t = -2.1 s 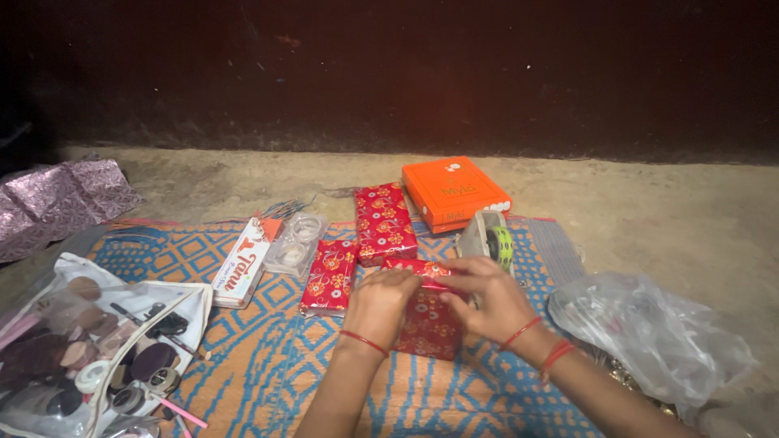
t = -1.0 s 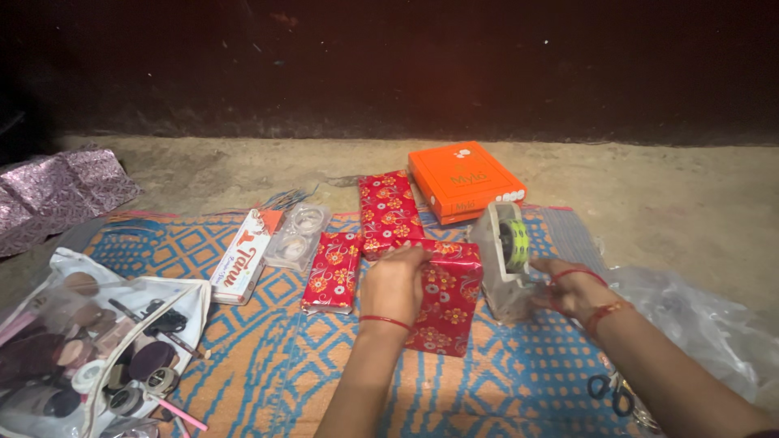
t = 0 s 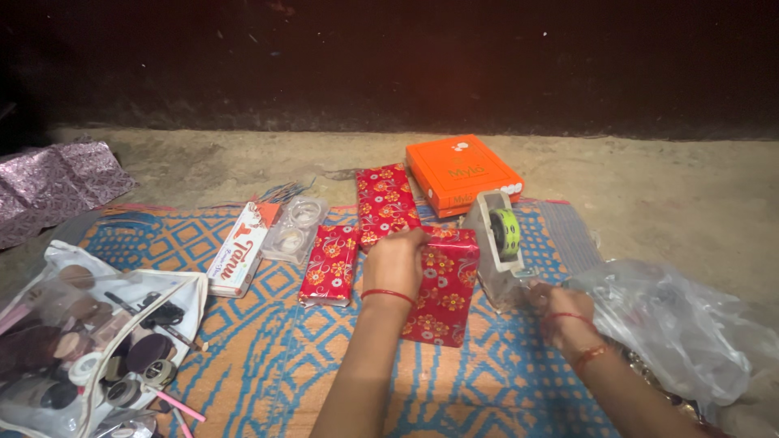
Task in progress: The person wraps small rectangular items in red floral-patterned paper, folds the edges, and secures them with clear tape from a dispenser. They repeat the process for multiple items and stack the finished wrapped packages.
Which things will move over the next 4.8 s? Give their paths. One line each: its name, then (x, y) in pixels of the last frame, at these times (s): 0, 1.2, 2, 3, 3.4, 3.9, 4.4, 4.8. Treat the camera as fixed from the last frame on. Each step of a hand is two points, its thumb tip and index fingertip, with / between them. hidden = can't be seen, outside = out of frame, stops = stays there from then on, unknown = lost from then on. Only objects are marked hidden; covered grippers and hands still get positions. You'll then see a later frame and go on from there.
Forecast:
grey tape dispenser with green roll: (498, 249) (495, 253) (470, 235) stops
right hand: (533, 284)/(535, 290) (528, 296)/(532, 304) (467, 244)/(461, 235) (442, 251)/(446, 248) (440, 256)/(449, 245) (435, 258)/(454, 225) (438, 266)/(437, 247) (440, 274)/(435, 245)

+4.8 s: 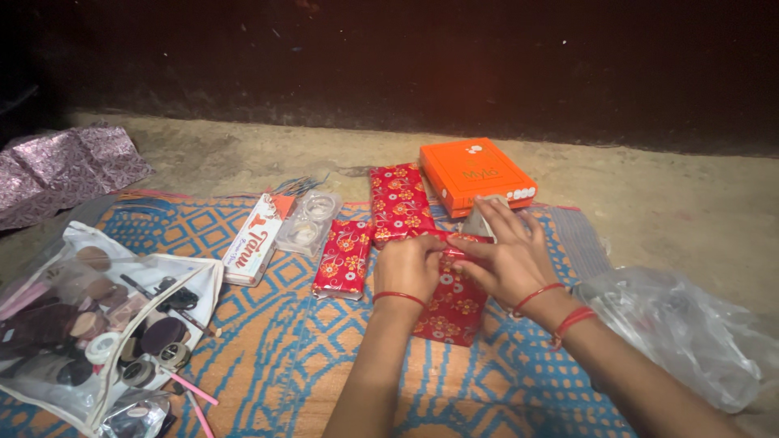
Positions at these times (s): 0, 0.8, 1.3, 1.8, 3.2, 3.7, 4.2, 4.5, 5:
large red floral wrapped box: (450, 290) (456, 282) (441, 253) (398, 197) (385, 172) stops
small red floral wrapped packet: (343, 258) (343, 258) (343, 258) (343, 258) (345, 252) (351, 245) (358, 199) (402, 167) (410, 176)
left hand: (436, 251)/(442, 243) (440, 250)/(442, 245) (425, 228)/(426, 205) (375, 239)/(370, 234) (352, 240)/(316, 238) (340, 255)/(326, 262) (350, 211)/(330, 208) (411, 192)/(379, 160) (406, 212)/(377, 199)
right hand: (458, 271)/(454, 242) (469, 334)/(469, 297) (460, 320)/(463, 287) (442, 236)/(436, 241) (396, 251)/(390, 266) (359, 267)/(375, 253) (383, 221)/(389, 203) (423, 175)/(426, 168) (435, 197)/(442, 202)

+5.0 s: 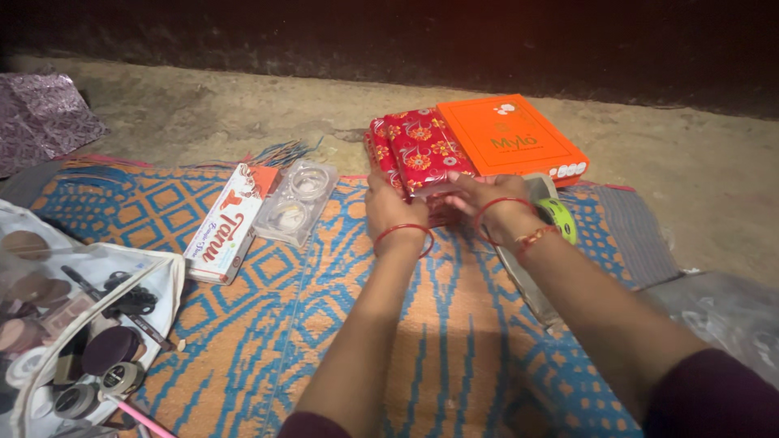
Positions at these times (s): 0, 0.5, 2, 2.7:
left hand: (419, 195)/(383, 178) (449, 210)/(388, 171) (354, 92)/(461, 78) (340, 105)/(474, 80)
right hand: (456, 176)/(463, 181) (447, 201)/(446, 196) outside/(681, 34) unknown

